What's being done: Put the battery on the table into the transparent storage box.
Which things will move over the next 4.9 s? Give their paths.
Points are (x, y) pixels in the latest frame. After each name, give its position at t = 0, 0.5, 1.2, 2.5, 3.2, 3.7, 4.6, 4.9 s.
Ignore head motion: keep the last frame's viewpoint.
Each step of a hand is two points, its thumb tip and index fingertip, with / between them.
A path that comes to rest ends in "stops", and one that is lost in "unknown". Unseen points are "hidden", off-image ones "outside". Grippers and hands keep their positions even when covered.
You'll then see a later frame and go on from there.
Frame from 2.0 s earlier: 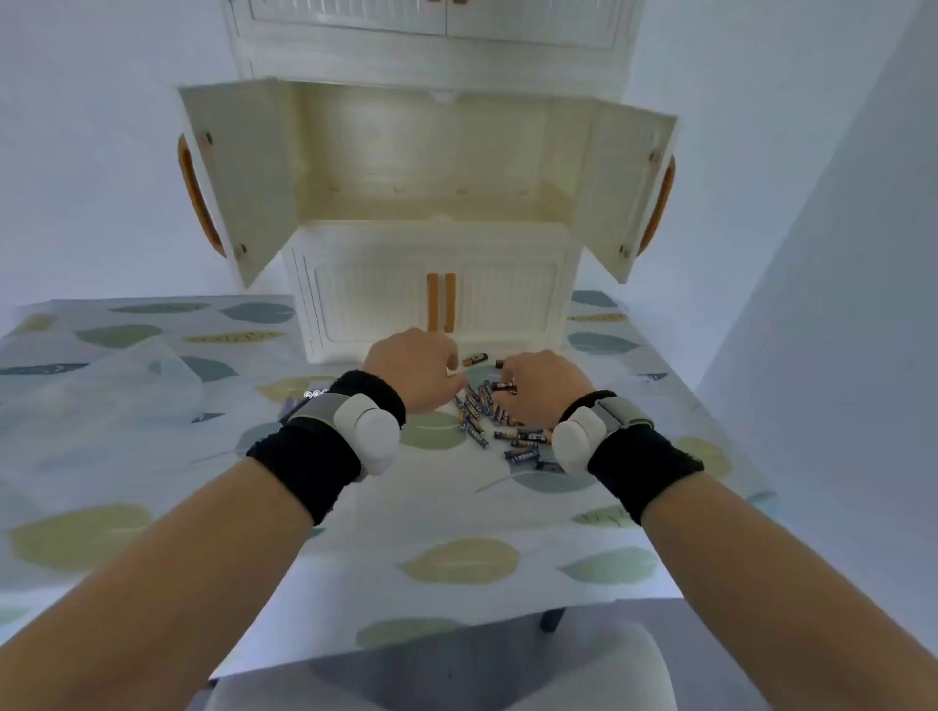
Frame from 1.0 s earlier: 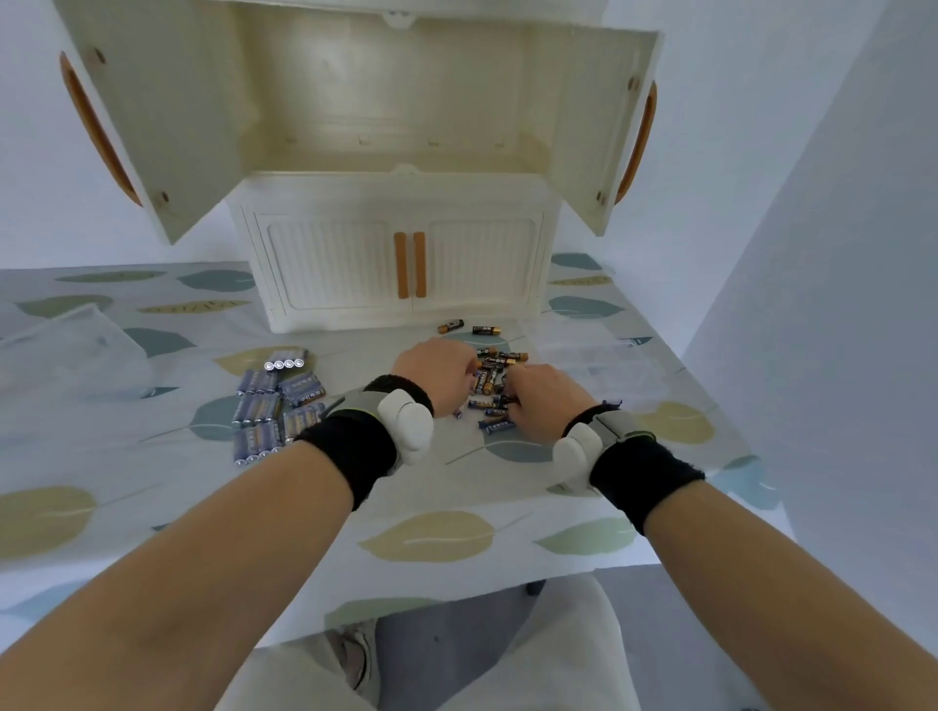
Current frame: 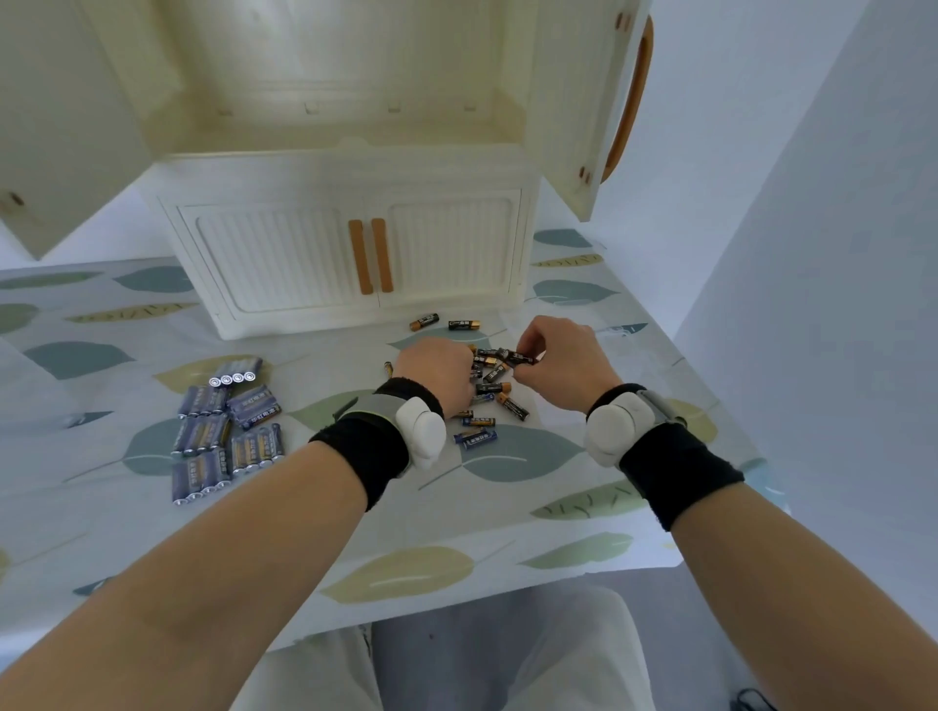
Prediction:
black and gold battery: (520, 358) (559, 352) (583, 375) hidden hidden hidden (580, 396) (580, 396)
black and gold battery: (513, 406) (513, 406) (513, 406) (513, 406) (513, 406) (530, 387) (561, 352) (582, 366)
left hand: (462, 374)/(452, 375) (453, 357)/(470, 342) (483, 343)/(487, 327) (422, 351)/(439, 353) (467, 360)/(469, 362) (464, 350)/(464, 342) (476, 354)/(469, 351) (477, 362)/(469, 365)
right hand: (520, 367)/(522, 356) (564, 361)/(570, 352) (586, 384)/(594, 382) (519, 347)/(519, 355) (492, 379)/(489, 372) (485, 397)/(488, 393) (556, 339)/(562, 333) (576, 354)/(581, 348)

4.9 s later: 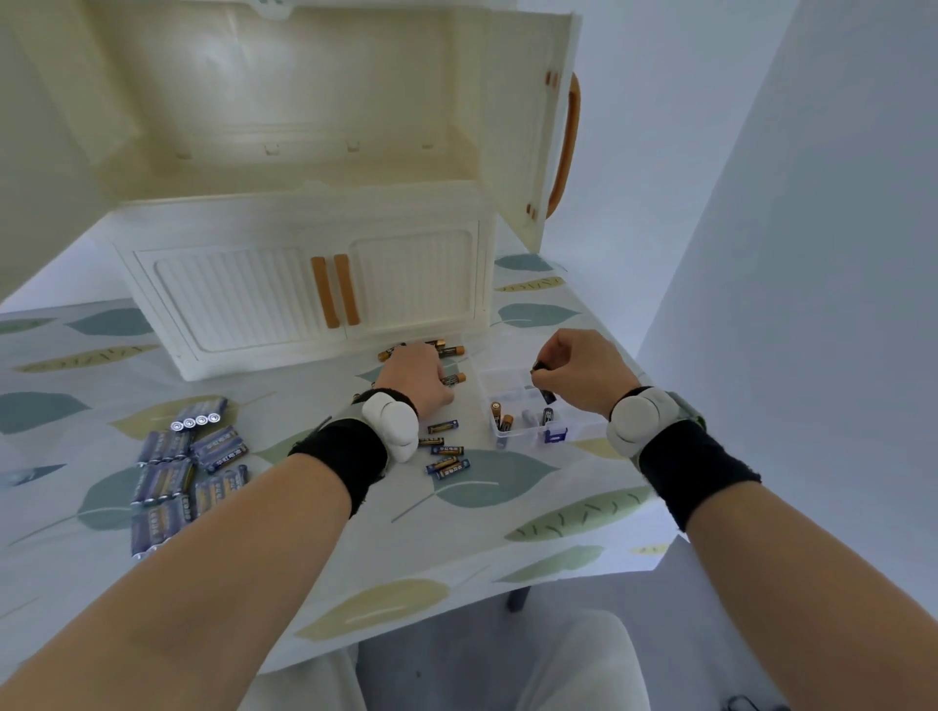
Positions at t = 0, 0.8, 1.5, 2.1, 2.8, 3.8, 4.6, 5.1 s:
black and gold battery: (545, 387) (549, 415) hidden hidden hidden hidden hidden hidden
black and gold battery: (390, 352) (390, 352) (394, 348) (398, 345) (401, 357) (512, 408) hidden hidden
black and gold battery: (429, 346) (429, 346) (429, 346) (429, 346) (425, 349) (550, 388) hidden hidden
left hand: (444, 389)/(437, 393) (515, 411)/(507, 402) (431, 375)/(449, 374) (408, 355)/(393, 353) (395, 360)/(391, 350) (515, 414)/(511, 401) (439, 370)/(454, 373) (374, 445)/(390, 431)
right hand: (539, 376)/(543, 370) (553, 399)/(551, 390) (512, 371)/(504, 370) (458, 345)/(439, 341) (430, 346)/(427, 340) (555, 395)/(557, 388) (519, 380)/(515, 382) (440, 466)/(432, 447)

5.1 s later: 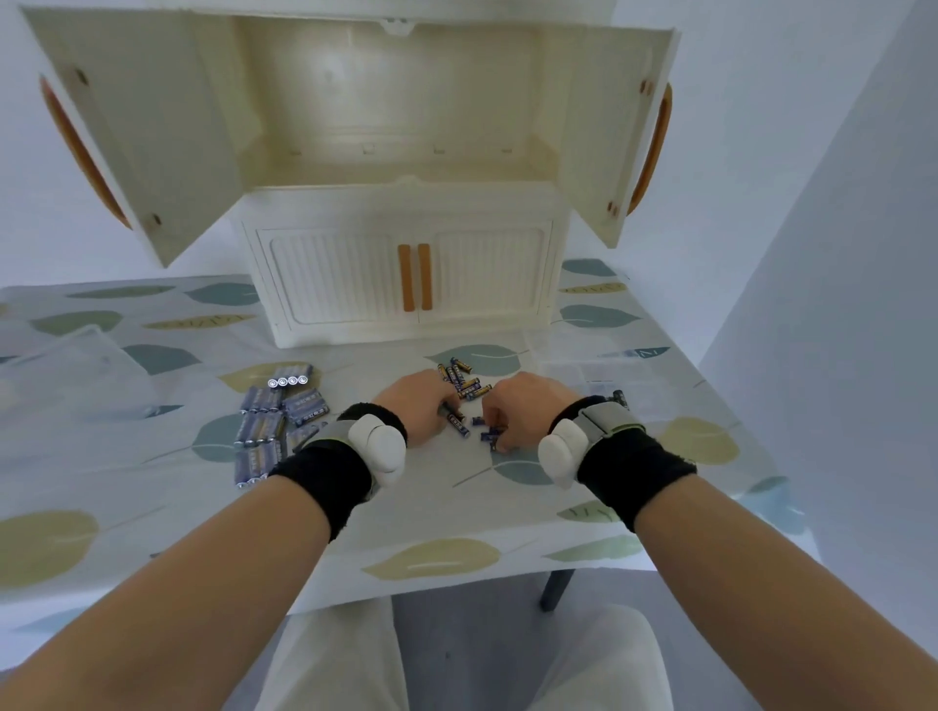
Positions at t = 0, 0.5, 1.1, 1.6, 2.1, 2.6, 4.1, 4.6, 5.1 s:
blue battery: hidden (451, 417) (463, 416) (473, 385) (576, 357) hidden hidden hidden hidden
blue battery: (491, 435) (490, 428) (497, 427) (516, 391) (609, 360) hidden hidden hidden hidden
blue battery: hidden hidden hidden hidden hidden hidden (420, 379) (430, 386) (496, 351)
blue battery: hidden hidden hidden hidden hidden hidden (479, 408) (489, 394) (556, 364)
left hand: (442, 417)/(456, 407) (453, 418)/(450, 410) (465, 418)/(460, 407) (468, 387)/(467, 384) (576, 356)/(571, 353) (537, 352)/(541, 349) (403, 378)/(407, 370) (413, 377)/(426, 374) (486, 348)/(489, 350)
right hand: (501, 441)/(494, 424) (491, 434)/(496, 419) (493, 435)/(499, 422) (506, 401)/(506, 393) (607, 366)/(605, 360) (586, 346)/(581, 341) (488, 405)/(494, 407) (489, 399)/(488, 388) (561, 358)/(559, 351)

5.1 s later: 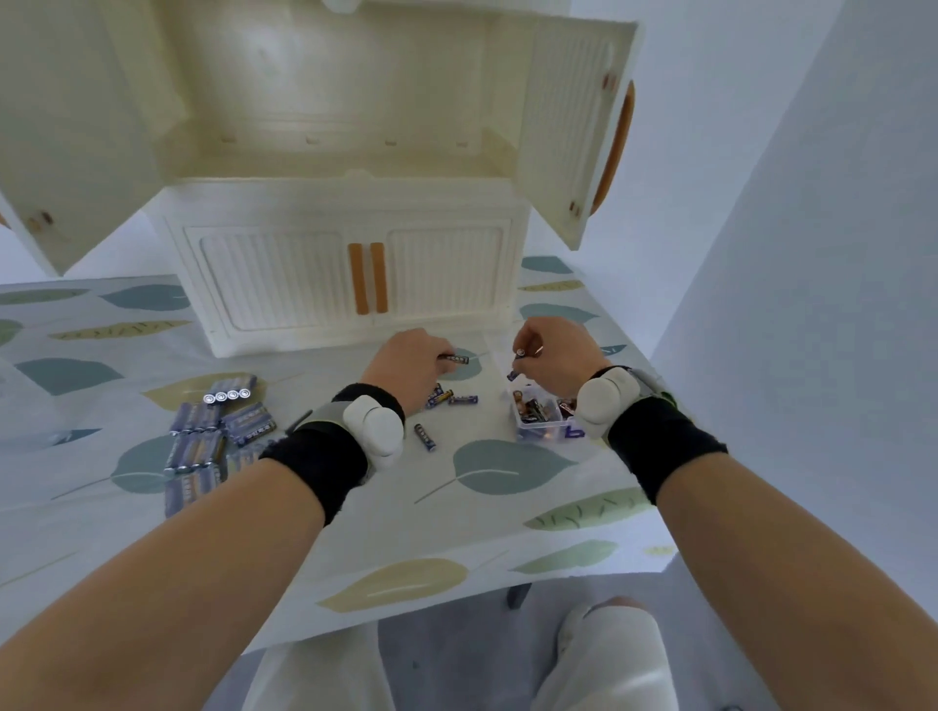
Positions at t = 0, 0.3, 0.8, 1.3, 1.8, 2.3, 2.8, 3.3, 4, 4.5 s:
blue battery: (456, 358) (529, 364) hidden hidden hidden hidden hidden hidden hidden hidden
blue battery: (517, 369) (564, 375) hidden hidden hidden hidden hidden hidden hidden hidden
blue battery: hidden hidden hidden hidden hidden hidden hidden (433, 352) (534, 373) hidden
blue battery: hidden hidden hidden hidden (449, 390) (450, 403) (454, 403) (486, 355) (558, 370) hidden
left hand: (445, 355)/(448, 356) (523, 358)/(520, 359) (506, 360)/(512, 349) (386, 379)/(405, 376) (389, 399)/(405, 383) (386, 396)/(388, 381) (391, 381)/(388, 367) (425, 356)/(424, 348) (529, 374)/(528, 357) (463, 352)/(472, 352)
right hand: (522, 364)/(521, 357) (569, 368)/(572, 361) (570, 368)/(565, 357) (447, 400)/(449, 394) (451, 394)/(450, 391) (457, 401)/(456, 393) (458, 402)/(457, 394) (488, 359)/(482, 353) (556, 370)/(560, 363) (539, 346)/(535, 340)

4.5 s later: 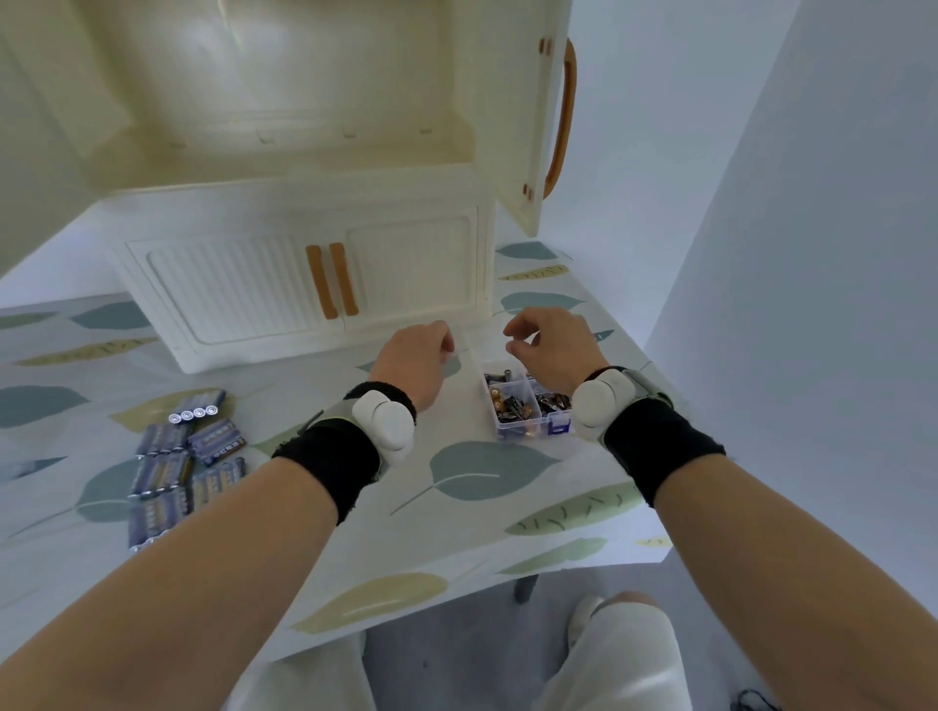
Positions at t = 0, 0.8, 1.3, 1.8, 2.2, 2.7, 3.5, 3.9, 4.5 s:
blue battery: hidden (384, 393) (378, 399) (410, 372) (494, 359) (506, 372) hidden hidden hidden
blue battery: hidden (408, 399) (401, 411) (427, 388) (530, 343) (522, 367) hidden hidden hidden
blue battery: hidden (390, 370) (390, 370) (390, 370) (390, 370) (390, 370) (397, 379) (440, 346) hidden
blue battery: hidden hidden hidden hidden hidden hidden (399, 396) (454, 342) hidden
left hand: (433, 351)/(444, 349) (367, 392)/(385, 382) (370, 402)/(372, 397) (402, 374)/(405, 370) (485, 357)/(490, 354) (495, 356)/(493, 342) (383, 375)/(387, 372) (432, 348)/(431, 348) (490, 362)/(478, 347)
right hand: (512, 338)/(509, 332) (412, 398)/(411, 391) (402, 419)/(401, 410) (439, 389)/(436, 396) (543, 354)/(538, 361) (533, 359)/(536, 350) (412, 389)/(413, 391) (462, 345)/(469, 345) (556, 356)/(566, 359)

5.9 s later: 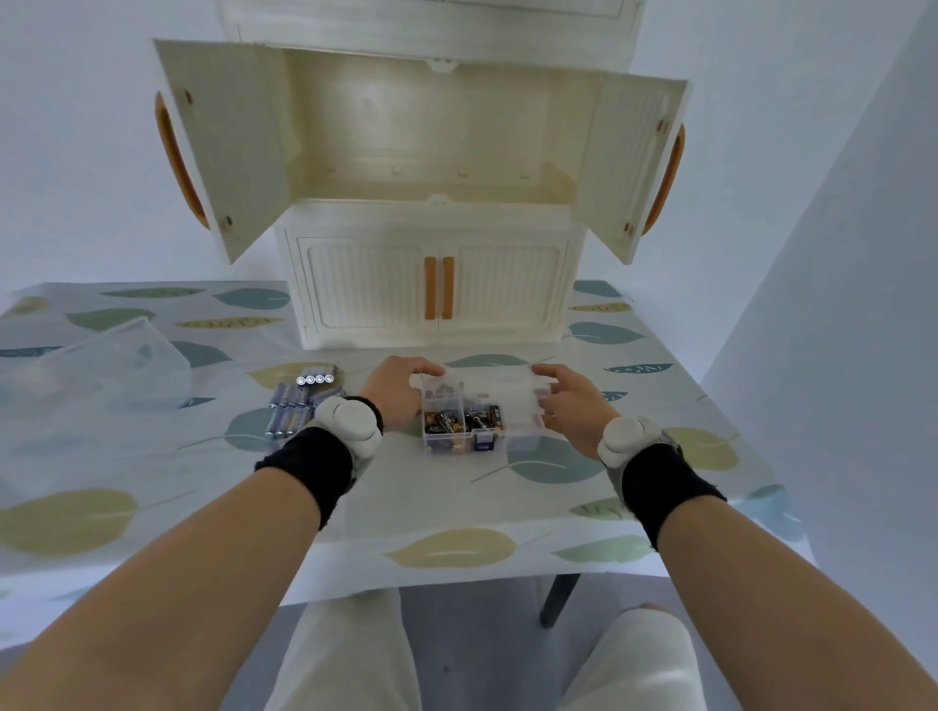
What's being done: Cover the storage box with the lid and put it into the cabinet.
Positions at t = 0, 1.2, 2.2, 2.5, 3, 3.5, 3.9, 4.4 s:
transparent storage box with lid: (484, 413) (473, 401) (460, 391) (467, 387) (476, 318) (480, 128) (491, 138) (497, 157)
left hand: (415, 399)/(440, 378) (471, 390)/(475, 378) (469, 383)/(475, 373) (471, 383)/(475, 373) (462, 315)/(468, 295) (447, 156)/(460, 149) (469, 162)/(473, 160) (482, 184)/(483, 186)
right hand: (543, 406)/(530, 378) (479, 416)/(479, 375) (480, 387)/(496, 389) (482, 368)/(504, 362) (483, 303)/(502, 298) (487, 163)/(505, 141) (495, 168)/(506, 157) (504, 187)/(510, 178)

